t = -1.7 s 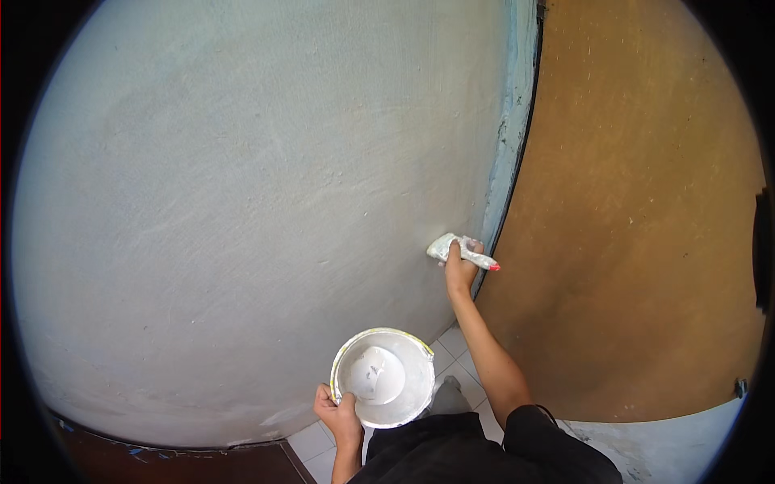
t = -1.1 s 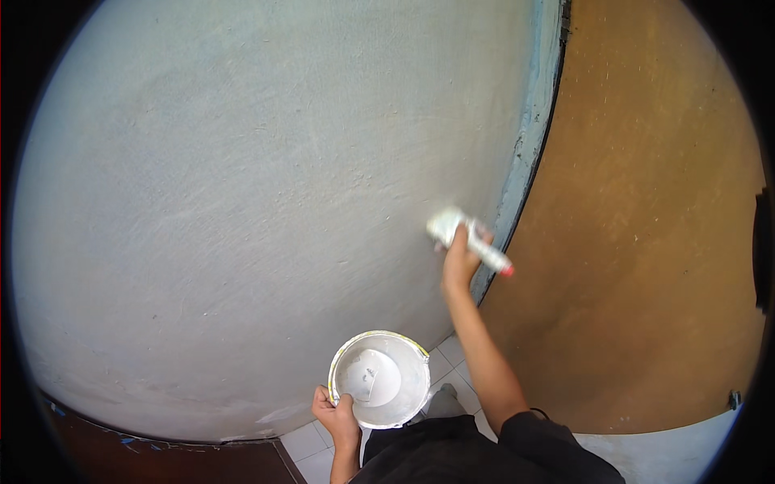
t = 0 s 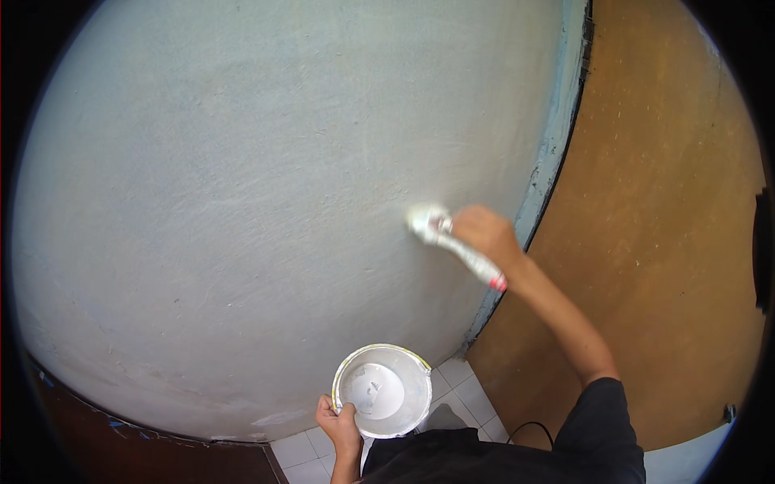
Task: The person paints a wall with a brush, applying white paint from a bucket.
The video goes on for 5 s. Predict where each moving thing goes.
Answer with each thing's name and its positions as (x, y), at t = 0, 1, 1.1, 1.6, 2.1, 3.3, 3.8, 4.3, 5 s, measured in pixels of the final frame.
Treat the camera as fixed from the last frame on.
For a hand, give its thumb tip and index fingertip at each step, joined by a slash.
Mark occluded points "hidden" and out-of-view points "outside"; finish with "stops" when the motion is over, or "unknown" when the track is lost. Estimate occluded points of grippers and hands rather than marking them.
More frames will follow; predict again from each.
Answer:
paint bucket: (383, 390) (379, 392) (381, 391) (383, 391) (383, 392) (381, 393) (370, 395) (386, 383) (450, 368)
paintbrush with red-tipped handle: (452, 244) (445, 237) (469, 151) (427, 230) (394, 215) (446, 122) (422, 339) (469, 355) (461, 367)
left hand: (349, 405)/(338, 412) (348, 408)/(338, 414) (349, 406)/(338, 413) (349, 407)/(339, 413) (351, 407)/(340, 414) (351, 415)/(341, 424) (343, 420)/(336, 430) (355, 408)/(348, 420) (424, 397)/(415, 409)
right hand: (450, 227)/(448, 218) (441, 233)/(433, 224) (449, 156)/(442, 143) (427, 223)/(420, 214) (399, 187)/(389, 179) (428, 142)/(416, 117) (424, 341)/(419, 331) (459, 351)/(454, 329) (451, 367)/(452, 343)

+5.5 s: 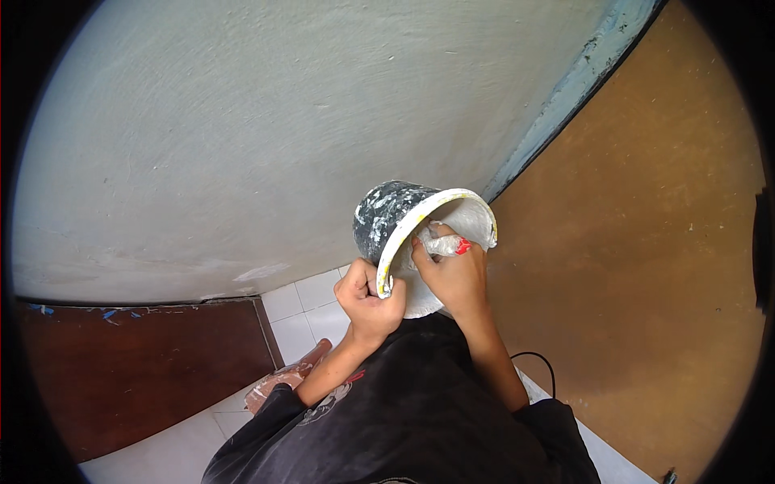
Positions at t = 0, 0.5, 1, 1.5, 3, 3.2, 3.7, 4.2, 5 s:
paint bucket: (417, 242) (431, 237) (443, 243) (452, 243) (414, 245) (424, 247) (417, 247) (417, 248) (402, 251)
paintbrush with red-tipped handle: (437, 244) (484, 250) (486, 244) (507, 252) (565, 95) (518, 160) (536, 103) (552, 98) (546, 109)
left hand: (387, 278)/(373, 289) (395, 261)/(383, 277) (406, 260)/(396, 278) (413, 260)/(402, 273) (372, 259)/(360, 267) (378, 260)/(366, 267) (374, 264)/(362, 268) (375, 261)/(363, 269) (361, 261)/(350, 267)
right hand: (420, 244)/(431, 226) (473, 246)/(479, 240) (477, 243)/(488, 250) (501, 250)/(502, 252) (565, 90)/(570, 83) (519, 147)/(523, 143) (542, 98)/(546, 91) (554, 88)/(557, 82) (546, 104)/(551, 97)

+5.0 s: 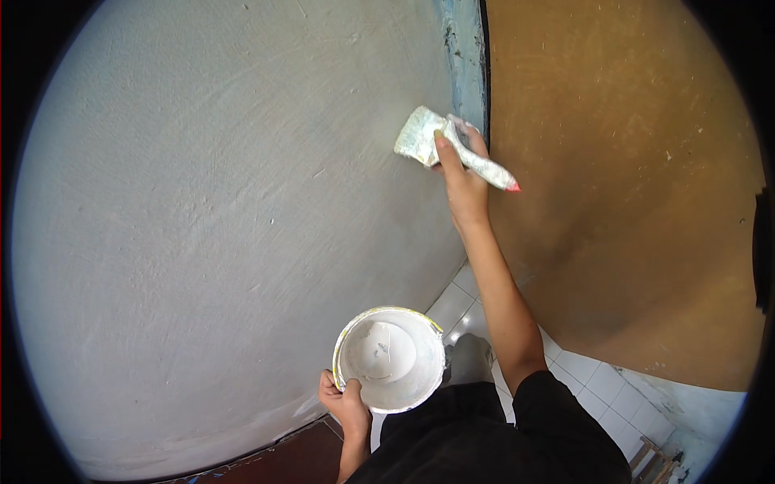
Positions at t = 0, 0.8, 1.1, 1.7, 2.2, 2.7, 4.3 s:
paintbrush with red-tipped handle: (452, 146) (461, 166) (471, 224) (467, 224) (468, 172) (452, 192) (443, 187)
right hand: (443, 143)/(453, 128) (461, 161)/(462, 150) (467, 213)/(471, 210) (470, 218)/(466, 216) (476, 176)/(469, 169) (454, 190)/(453, 183) (449, 190)/(451, 178)

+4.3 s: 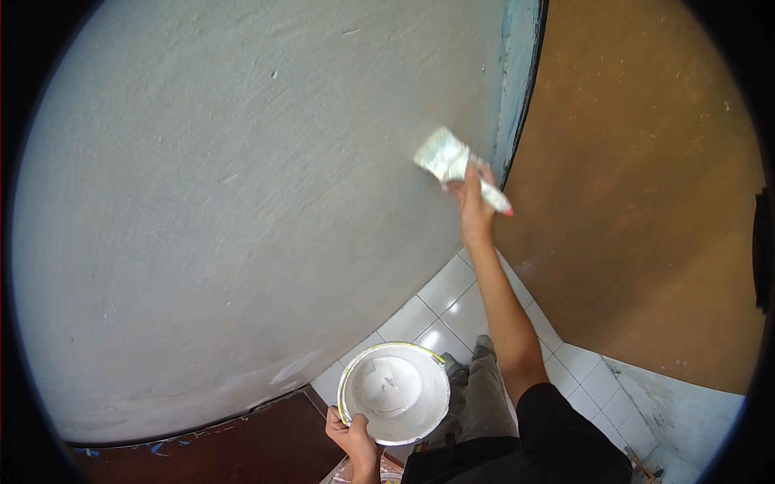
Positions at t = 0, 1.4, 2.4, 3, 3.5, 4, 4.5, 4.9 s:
paintbrush with red-tipped handle: (461, 169) (469, 209) (456, 213) (458, 236) (445, 243) (443, 235) (480, 206) (465, 239)
right hand: (470, 171)/(468, 161) (476, 203)/(478, 196) (458, 205)/(458, 202) (452, 231)/(453, 228) (448, 239)/(450, 232) (449, 236)/(451, 225) (483, 209)/(477, 202) (469, 231)/(466, 230)

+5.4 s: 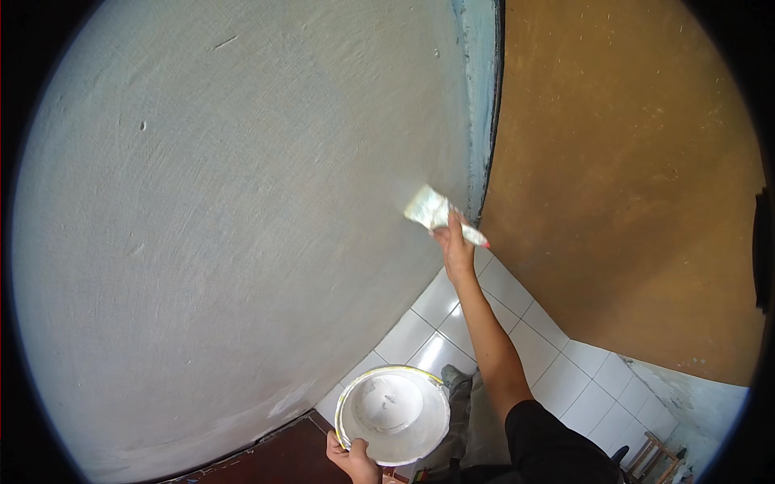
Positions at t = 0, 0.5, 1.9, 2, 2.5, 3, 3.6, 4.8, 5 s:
paint bucket: (392, 414) (390, 417) (460, 463) (477, 463) (483, 475) (432, 480) (424, 467) (326, 455) (310, 447)
paintbrush with red-tipped handle: (444, 218) (458, 171) (608, 444) (538, 467) (459, 483) (516, 452) (523, 427) outside outside
left hand: (361, 444)/(353, 440) (362, 447)/(354, 442) outside outside outside outside outside (297, 467)/outside (285, 458)/(278, 477)
right hand: (454, 215)/(445, 207) (466, 173)/(457, 165) (588, 454)/(587, 420) (521, 475)/(515, 446) outside/(448, 474) (502, 468)/(485, 438) (511, 428)/(518, 407) outside/(386, 477) outside

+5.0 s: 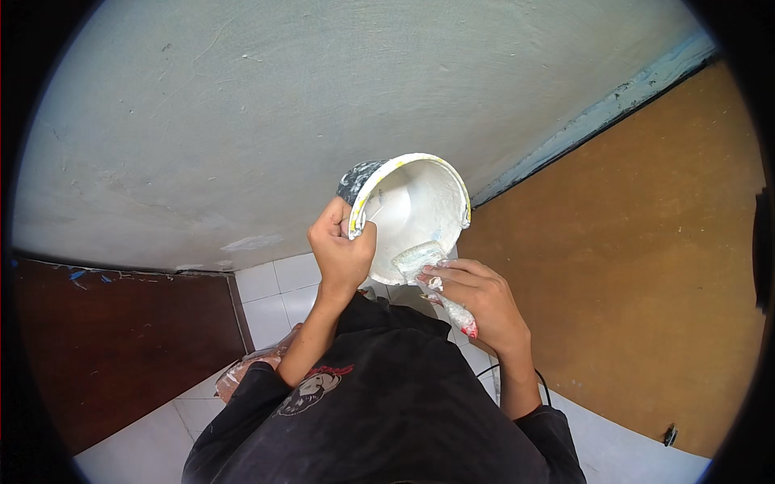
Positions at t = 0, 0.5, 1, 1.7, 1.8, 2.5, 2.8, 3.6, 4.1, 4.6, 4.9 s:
paint bucket: (404, 218) (405, 211) (401, 229) (383, 238) (372, 242) (362, 244) (367, 242) (372, 242) (376, 243) (386, 239) (388, 237)
paintbrush with red-tipped handle: (436, 287) (484, 273) (526, 193) (482, 199) (497, 184) (503, 176) (487, 187) (476, 197) (498, 178) (521, 165) (498, 187)
left hand: (362, 224)/(348, 235) (360, 217)/(343, 226) (360, 231)/(349, 234) (353, 234)/(349, 219) (345, 235)/(340, 214) stops
right hand: (443, 295)/(433, 278) (470, 286)/(470, 269) (532, 187)/(530, 185) (486, 193)/(483, 192) (502, 178)/(499, 178) (508, 173)/(505, 170) (494, 184)/(491, 181) (481, 188)/(481, 189) (498, 171)/(502, 170) (523, 156)/(523, 155) (502, 178)/(500, 179)

